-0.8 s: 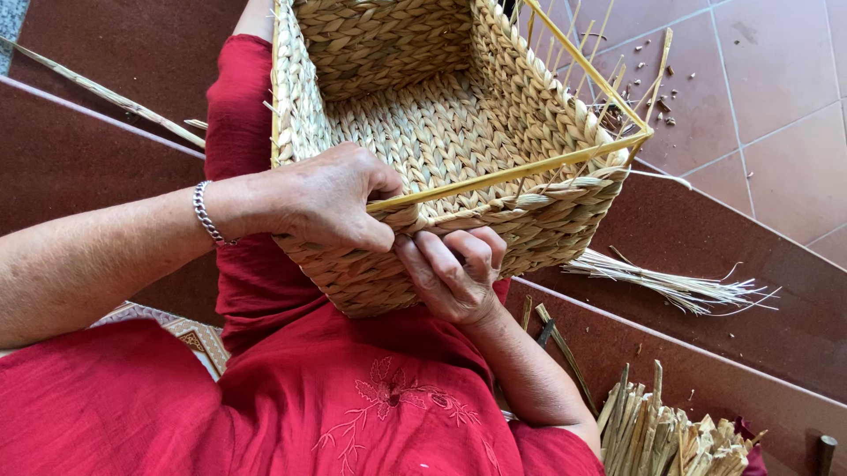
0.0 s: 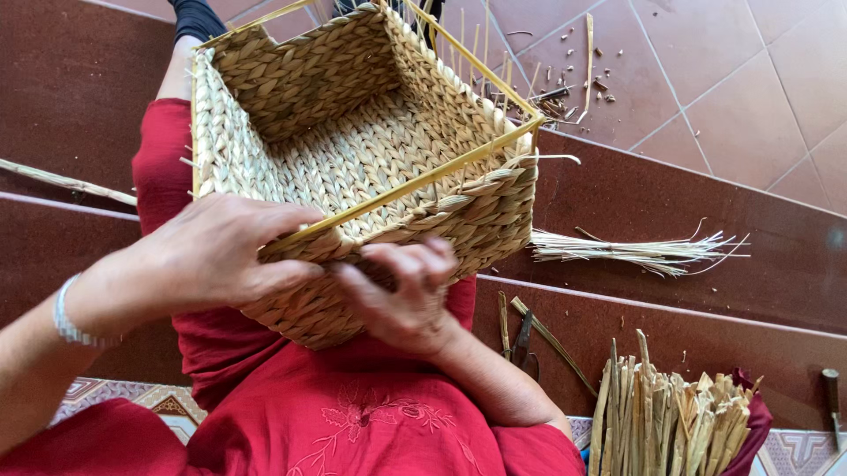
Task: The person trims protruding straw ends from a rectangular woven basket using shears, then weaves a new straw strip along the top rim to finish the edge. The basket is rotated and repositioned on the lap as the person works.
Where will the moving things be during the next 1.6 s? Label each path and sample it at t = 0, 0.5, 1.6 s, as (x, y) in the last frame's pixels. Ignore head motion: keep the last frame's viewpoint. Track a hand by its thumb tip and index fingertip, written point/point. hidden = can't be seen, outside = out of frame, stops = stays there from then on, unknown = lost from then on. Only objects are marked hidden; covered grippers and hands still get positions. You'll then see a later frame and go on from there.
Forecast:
rectangular woven basket: (363, 175) (358, 172) (397, 148)
left hand: (315, 276)/(330, 220) (283, 241)/(269, 237) (388, 257)/(375, 256)
right hand: (350, 282)/(341, 274) (519, 154)/(532, 136) (586, 96)/(590, 107)

